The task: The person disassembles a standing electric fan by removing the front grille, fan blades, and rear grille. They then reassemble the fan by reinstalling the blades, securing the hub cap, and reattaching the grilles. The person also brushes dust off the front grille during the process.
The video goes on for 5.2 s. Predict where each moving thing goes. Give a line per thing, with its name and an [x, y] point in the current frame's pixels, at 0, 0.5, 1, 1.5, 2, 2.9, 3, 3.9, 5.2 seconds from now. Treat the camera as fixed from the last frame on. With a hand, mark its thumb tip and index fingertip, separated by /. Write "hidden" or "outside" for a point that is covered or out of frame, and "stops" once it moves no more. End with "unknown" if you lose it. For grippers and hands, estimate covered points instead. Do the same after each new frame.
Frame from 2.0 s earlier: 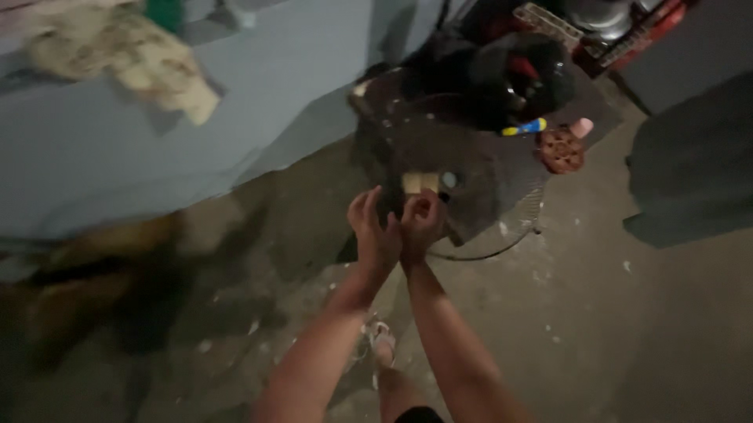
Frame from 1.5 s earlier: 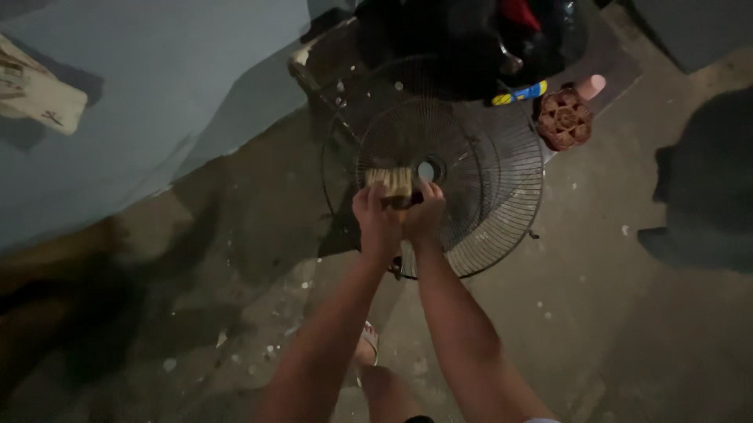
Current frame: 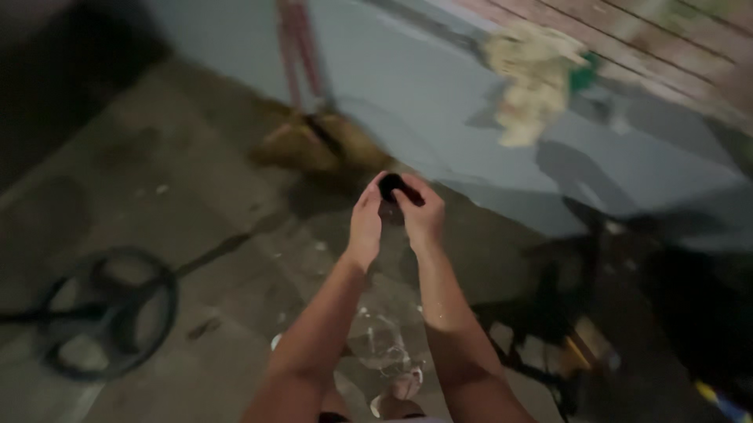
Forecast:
black round hub cap: [391, 186] [252, 166] [273, 130] [297, 129] [261, 156] [66, 229] [60, 227] outside outside
left hand: [369, 187]/[386, 177] [237, 172]/[251, 157] [262, 154]/[257, 144] [288, 147]/[286, 139] [265, 162]/[256, 153] [39, 304]/[88, 288] [25, 303]/[73, 292] outside outside
right hand: [399, 191]/[405, 179] [259, 188]/[260, 152] [291, 130]/[274, 143] [315, 121]/[300, 138] [281, 148]/[278, 145] [97, 218]/[73, 223] [82, 211]/[61, 224] outside outside

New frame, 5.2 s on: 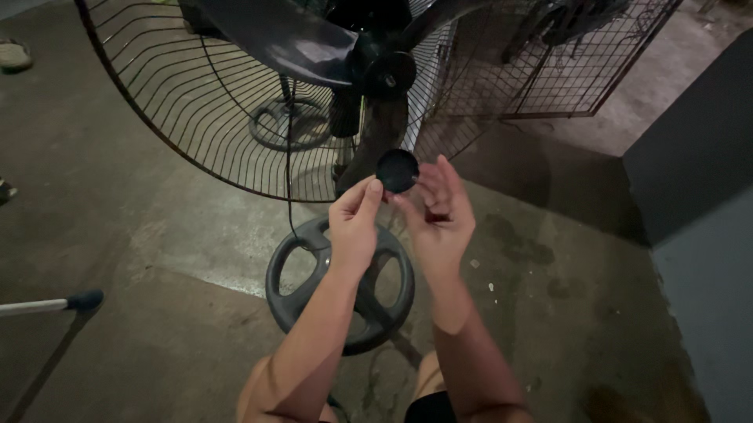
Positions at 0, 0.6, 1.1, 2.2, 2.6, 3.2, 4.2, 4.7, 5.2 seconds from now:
black round hub cap: [397, 170] [394, 169] [391, 172] [385, 175] [383, 173] [390, 117] [385, 75] stops
dark three-blade fan propeller: [382, 65] [382, 65] [382, 65] [382, 65] [382, 65] [382, 65] [366, 51] [365, 59] [364, 63]
left hand: [376, 185]/[388, 176] [372, 181]/[384, 172] [375, 187]/[391, 186] [381, 190]/[396, 208] [382, 188]/[397, 208] [381, 156]/[373, 134] [354, 81]/[339, 74] [361, 83]/[345, 72] [370, 75]/[344, 67]
right hand: [398, 198]/[440, 157] [405, 194]/[435, 157] [405, 191]/[444, 152] [407, 188]/[443, 150] [405, 186]/[439, 148] [388, 137]/[417, 102] [381, 97]/[420, 53] [381, 101]/[398, 63] [379, 111]/[398, 77]

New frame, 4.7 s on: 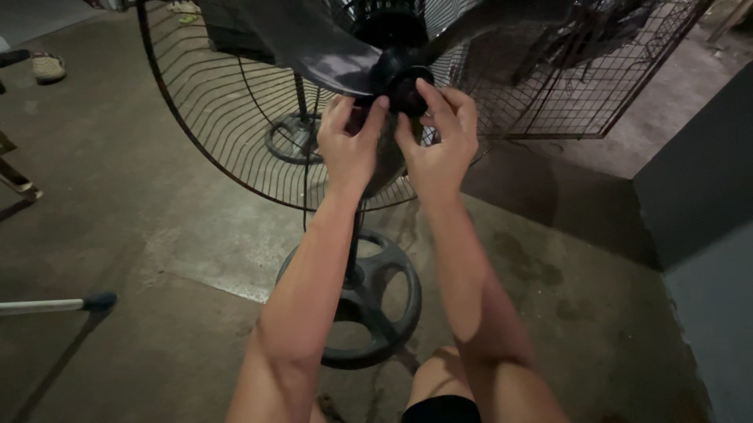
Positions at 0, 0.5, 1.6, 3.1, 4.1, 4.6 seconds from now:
black round hub cap: [409, 94] [408, 98] [408, 93] [404, 92] [397, 84] [400, 79]
left hand: [386, 100]/[371, 91] [394, 93]/[371, 86] [384, 91]/[367, 82] [371, 75]/[364, 80] [361, 74]/[356, 76] [363, 72]/[356, 74]
right hand: [403, 117]/[421, 82] [401, 126]/[421, 94] [406, 120]/[433, 81] [398, 113]/[419, 81] [403, 118]/[430, 77] [411, 102]/[449, 72]

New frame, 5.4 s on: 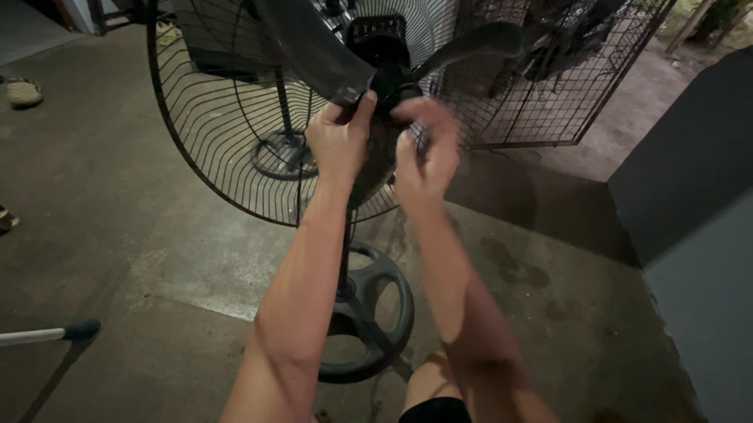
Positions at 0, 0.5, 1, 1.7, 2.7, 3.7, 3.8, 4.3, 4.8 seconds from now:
black round hub cap: [404, 100] [409, 102] [405, 99] [406, 107] [411, 112] [414, 110] stops
dark three-blade fan propeller: [393, 87] [398, 88] [391, 83] [394, 90] [396, 98] [403, 94] [403, 95] [405, 91] [404, 97]
left hand: [370, 94]/[363, 97] [374, 95]/[364, 98] [367, 91]/[359, 91] [375, 86]/[373, 105] [380, 101]/[379, 100] [383, 90]/[379, 86] [384, 91]/[381, 91] [386, 87]/[385, 92] [386, 88]/[386, 97]
right hand: [405, 130]/[417, 104] [399, 111]/[425, 113] [385, 110]/[417, 91] [393, 106]/[409, 102] [416, 99]/[416, 111] [396, 113]/[429, 120] [395, 116]/[429, 122] [407, 101]/[427, 106] [422, 97]/[422, 112]

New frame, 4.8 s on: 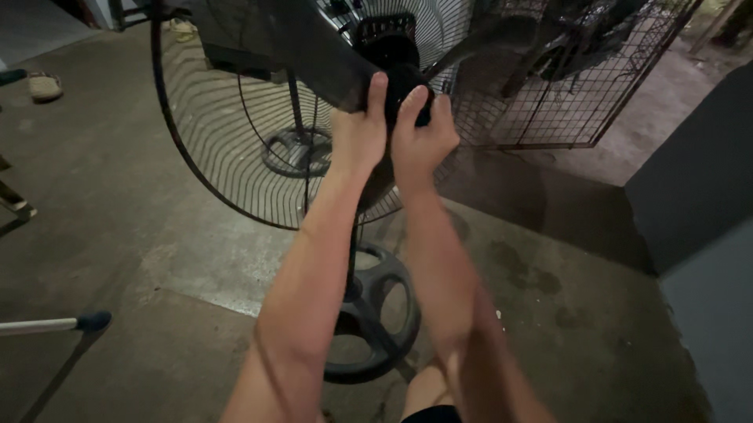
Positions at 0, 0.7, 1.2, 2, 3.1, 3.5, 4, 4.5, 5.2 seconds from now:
black round hub cap: [418, 103] [411, 111] [410, 117] [409, 113] [416, 123] [409, 127] [410, 126] [312, 76] [312, 76]
dark three-blade fan propeller: [402, 88] [396, 92] [397, 99] [396, 102] [399, 110] [389, 114] [391, 112] [401, 120] [303, 62]
left hand: [383, 79]/[384, 89] [380, 83]/[371, 89] [382, 82]/[374, 91] [370, 140]/[362, 135] [352, 132]/[367, 131] [355, 131]/[358, 128] [356, 128]/[360, 127] [362, 135]/[357, 135] [388, 191]/[380, 183]
right hand: [421, 88]/[421, 103] [400, 103]/[422, 120] [391, 118]/[421, 123] [381, 213]/[393, 217] [398, 115]/[425, 119] [390, 123]/[415, 130] [391, 125]/[416, 132] [398, 158]/[436, 138] [410, 185]/[422, 175]

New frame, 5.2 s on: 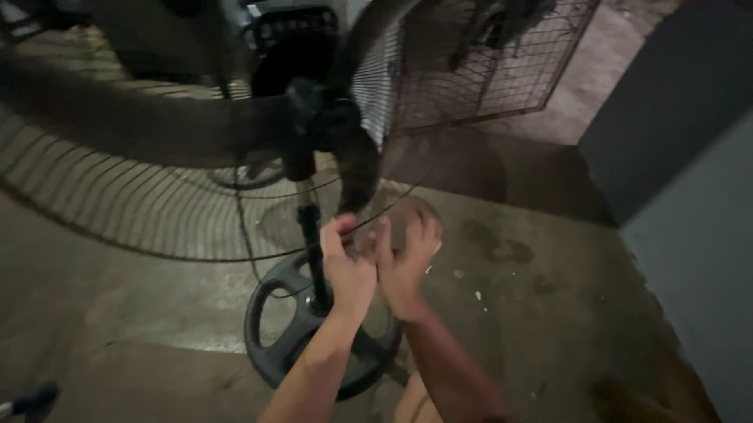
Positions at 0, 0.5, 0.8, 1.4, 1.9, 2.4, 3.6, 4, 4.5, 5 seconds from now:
left hand: [363, 232]/[353, 224] [392, 229]/[385, 199] [441, 231]/[436, 206] outside unknown
right hand: [387, 224]/[399, 212] [413, 223]/[432, 198] [462, 233]/[482, 211] outside unknown

